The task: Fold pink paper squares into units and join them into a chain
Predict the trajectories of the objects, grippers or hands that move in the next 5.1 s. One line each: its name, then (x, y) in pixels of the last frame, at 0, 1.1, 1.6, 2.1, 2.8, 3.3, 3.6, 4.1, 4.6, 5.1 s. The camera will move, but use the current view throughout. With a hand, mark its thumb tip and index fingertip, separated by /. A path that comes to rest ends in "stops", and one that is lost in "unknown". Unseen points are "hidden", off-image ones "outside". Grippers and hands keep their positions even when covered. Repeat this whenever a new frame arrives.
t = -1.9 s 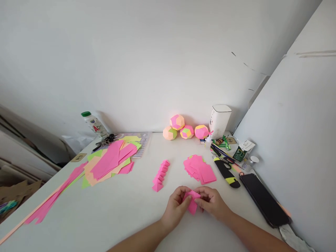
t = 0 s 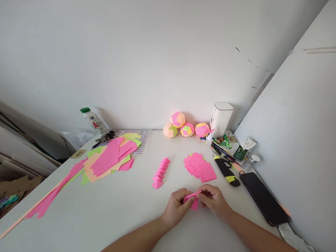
pink paper square: (194, 198) (194, 199) (194, 199) (193, 201) (193, 203) (193, 200) (194, 205) (195, 204) (194, 205) (190, 205)
left hand: (194, 197)/(197, 201) (194, 197)/(195, 203) (193, 196)/(193, 200) (193, 194)/(192, 201) (192, 193)/(191, 204) (189, 190)/(188, 199) (195, 198)/(191, 202) (191, 193)/(188, 197) (192, 198)/(187, 201) (192, 198)/(189, 201)
right hand: (197, 194)/(197, 196) (200, 190)/(201, 196) (199, 191)/(200, 195) (196, 194)/(196, 197) (197, 194)/(196, 198) (196, 194)/(197, 198) (195, 198)/(195, 202) (197, 195)/(199, 199) (199, 198)/(202, 200) (199, 196)/(203, 199)

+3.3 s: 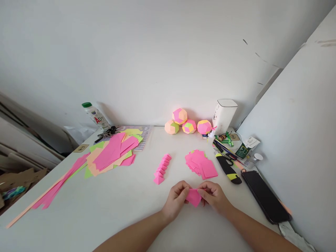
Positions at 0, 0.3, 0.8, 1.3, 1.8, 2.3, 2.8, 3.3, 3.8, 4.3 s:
left hand: (190, 187)/(189, 195) (196, 194)/(192, 198) (192, 190)/(190, 193) (193, 194)/(189, 197) (194, 194)/(190, 197) (193, 193)/(190, 197) (191, 187)/(189, 192) (191, 189)/(191, 191) (193, 191)/(194, 187) (196, 194)/(199, 189)

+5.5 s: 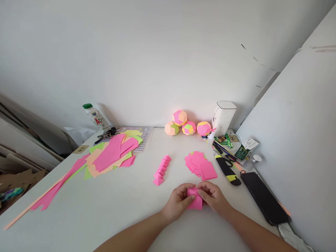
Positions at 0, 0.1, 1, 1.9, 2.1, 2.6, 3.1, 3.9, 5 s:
left hand: (195, 196)/(196, 188) (195, 195)/(195, 188) (195, 195)/(195, 189) (195, 194)/(195, 188) (195, 195)/(195, 188) (194, 193)/(194, 187) (195, 194)/(194, 190) (194, 192)/(198, 191) (194, 193)/(198, 195)

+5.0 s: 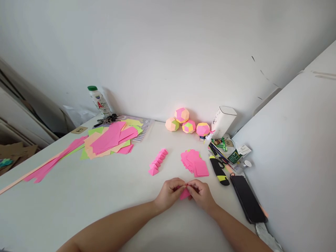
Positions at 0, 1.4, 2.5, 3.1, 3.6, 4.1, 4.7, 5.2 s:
pink paper square: (185, 192) (186, 194) (185, 182) (186, 184) stops
left hand: (186, 186)/(189, 189) (187, 188)/(178, 194) (183, 179)/(181, 184) (185, 183)/(184, 180) (185, 185)/(186, 186) (184, 187)/(185, 187) stops
right hand: (188, 187)/(187, 188) (188, 189)/(190, 195) (189, 186)/(189, 187) (189, 185)/(188, 189) (188, 185)/(187, 188) (234, 188)/(244, 182) (236, 191)/(248, 185) (214, 189)/(219, 177)

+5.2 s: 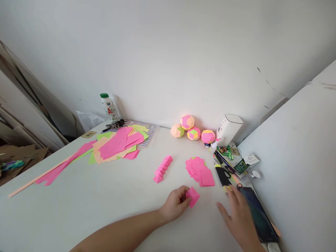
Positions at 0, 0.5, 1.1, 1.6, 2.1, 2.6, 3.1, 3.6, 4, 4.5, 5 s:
left hand: (190, 199)/(192, 198) (191, 196)/(190, 183) (192, 195)/(192, 186) (192, 195)/(191, 187) (192, 196)/(192, 190) (192, 196)/(192, 191) (193, 196)/(191, 190) (193, 195)/(190, 189) (192, 193)/(189, 194) (192, 194)/(192, 198) (191, 195)/(193, 199)
right hand: (220, 201)/(225, 188) (195, 190)/(192, 194) (195, 192)/(192, 188) (195, 192)/(193, 189) (195, 193)/(193, 190) (194, 194)/(192, 190) (193, 194)/(192, 191) (193, 195)/(190, 193) (192, 197)/(189, 194) (192, 195)/(191, 195) (192, 196)/(191, 199)

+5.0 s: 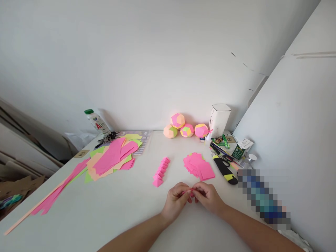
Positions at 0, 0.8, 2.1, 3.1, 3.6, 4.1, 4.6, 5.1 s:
left hand: (191, 190)/(194, 195) (192, 191)/(193, 195) (195, 192)/(187, 198) (188, 182)/(189, 195) (185, 182)/(190, 195) (187, 183)/(190, 196) (190, 186)/(191, 194) (188, 184)/(188, 194)

